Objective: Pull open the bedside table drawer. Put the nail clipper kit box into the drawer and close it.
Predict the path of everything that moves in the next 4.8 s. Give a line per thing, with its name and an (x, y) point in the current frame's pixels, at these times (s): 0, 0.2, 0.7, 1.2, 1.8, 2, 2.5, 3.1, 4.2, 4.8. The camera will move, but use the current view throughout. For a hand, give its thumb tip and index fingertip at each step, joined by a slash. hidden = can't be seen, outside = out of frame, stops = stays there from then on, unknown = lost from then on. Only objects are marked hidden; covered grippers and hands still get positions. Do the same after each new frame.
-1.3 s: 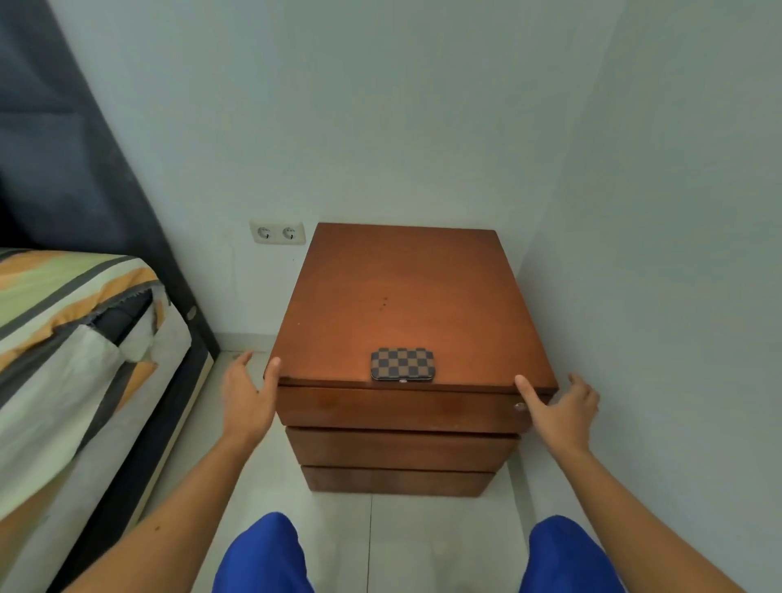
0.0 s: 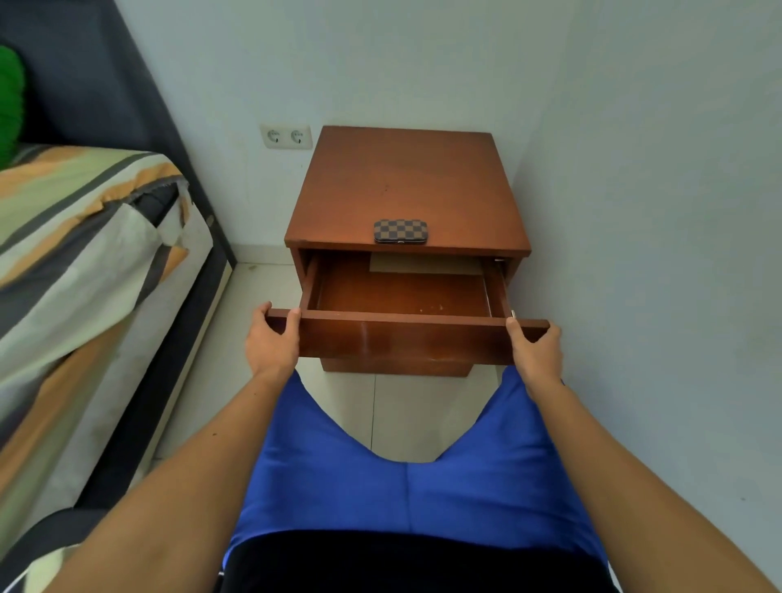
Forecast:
checkered nail clipper kit box: (401, 231) (401, 231) (401, 231) (398, 224) (388, 277) (388, 288) (371, 222) (371, 222) hidden hidden
brown wooden drawer with keyhole: (407, 333) (407, 342) (406, 339) (406, 339) (406, 339) (406, 339) (406, 339) (399, 307) (399, 271) (399, 271)
left hand: (295, 308)/(269, 304) (294, 319)/(267, 312) (330, 236)/(314, 221) (360, 215)/(343, 197) stops
right hand: (511, 318)/(538, 322) (512, 329)/(541, 331) (436, 264)/(463, 236) (410, 247)/(409, 213) (402, 318)/(398, 288) (403, 332)/(401, 303) (390, 299)/(399, 269) (382, 287)/(409, 235) (395, 243)/(412, 236) (407, 214)/(428, 196)

